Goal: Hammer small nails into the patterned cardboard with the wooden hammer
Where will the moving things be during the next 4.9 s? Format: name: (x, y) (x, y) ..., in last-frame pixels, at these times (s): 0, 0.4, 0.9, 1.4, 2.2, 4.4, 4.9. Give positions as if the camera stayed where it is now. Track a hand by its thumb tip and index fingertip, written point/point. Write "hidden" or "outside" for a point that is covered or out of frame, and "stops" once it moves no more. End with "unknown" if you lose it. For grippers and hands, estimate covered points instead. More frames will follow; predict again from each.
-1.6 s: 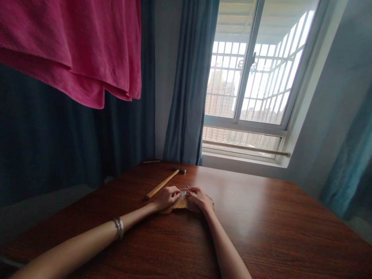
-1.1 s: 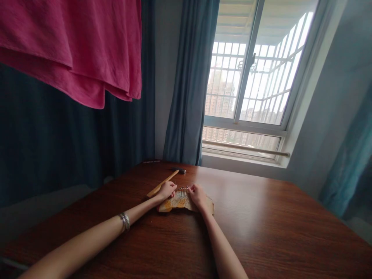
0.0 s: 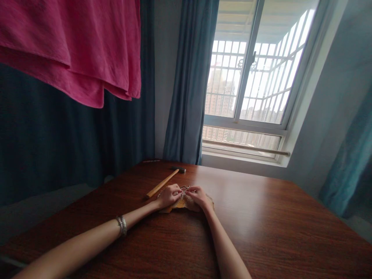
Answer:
patterned cardboard piece: (184, 202) (184, 202) (184, 202) (184, 202) (184, 202) (185, 207) (216, 203)
left hand: (182, 193)/(182, 196) (179, 185)/(179, 188) (181, 187)/(178, 190) (182, 195)/(183, 195) (185, 193)/(184, 196) unknown
right hand: (188, 192)/(187, 193) (192, 186)/(190, 187) (192, 188)/(192, 191) (191, 191)/(188, 190) (187, 197)/(186, 198) (185, 218)/(185, 198) (211, 210)/(213, 194)

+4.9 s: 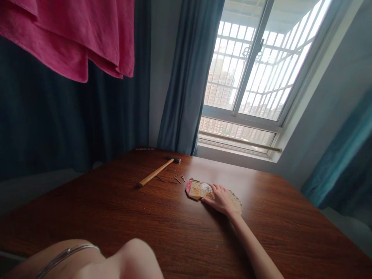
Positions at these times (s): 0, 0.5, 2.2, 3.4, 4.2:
small metal nail: hidden hidden hidden (173, 174) (206, 180)

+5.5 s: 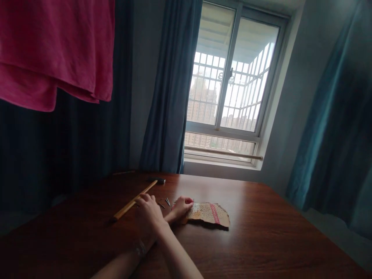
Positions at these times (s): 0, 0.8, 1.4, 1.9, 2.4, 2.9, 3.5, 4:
wooden-handled hammer: (141, 195) (149, 194) (152, 187) (196, 197) (211, 218) (204, 223) (201, 223) (201, 222)
right hand: (139, 210)/(136, 200) (132, 212)/(143, 197) (144, 195)/(152, 186) (198, 212)/(195, 203) (211, 242)/(210, 241) (205, 246)/(204, 233) (206, 242)/(201, 237) (206, 242)/(202, 234)

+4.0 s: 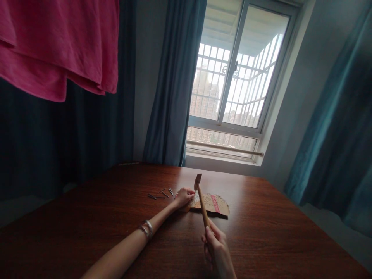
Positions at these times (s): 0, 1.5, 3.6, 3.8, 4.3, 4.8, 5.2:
wooden-handled hammer: (203, 208) (204, 208) (228, 210) (237, 215) (237, 217) stops
right hand: (207, 225)/(203, 219) (208, 224)/(203, 219) (229, 228)/(229, 217) (241, 231)/(241, 222) (242, 233)/(241, 225) (241, 232)/(243, 231) (235, 221)/(237, 214)

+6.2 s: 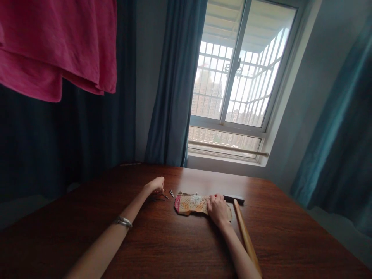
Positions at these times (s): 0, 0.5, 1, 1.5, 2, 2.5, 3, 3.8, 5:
small metal nail: hidden (162, 192) (170, 188) (201, 190) (206, 194) (199, 195) stops
left hand: (162, 194)/(162, 192) (163, 194)/(162, 192) (169, 188)/(168, 189) (201, 192)/(200, 195) (197, 186)/(198, 187) (193, 196)/(197, 187) (193, 197)/(197, 188) (200, 196)/(200, 196) (198, 196)/(199, 196)
right hand: (210, 201)/(211, 200) (212, 201)/(212, 200) (213, 199)/(210, 198) (204, 195)/(201, 193) (208, 192)/(205, 191) (201, 193)/(198, 193) (201, 194)/(198, 194) (200, 198)/(197, 198) (245, 232)/(245, 235)

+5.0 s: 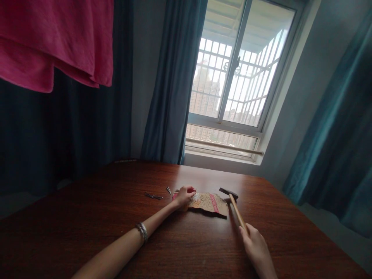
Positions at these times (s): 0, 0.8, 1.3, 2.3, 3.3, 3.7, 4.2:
wooden-handled hammer: (239, 216) (212, 207) stops
right hand: (241, 227)/(240, 230) (221, 218)/(218, 226) (220, 219)/(219, 228) (220, 218)/(217, 226) stops

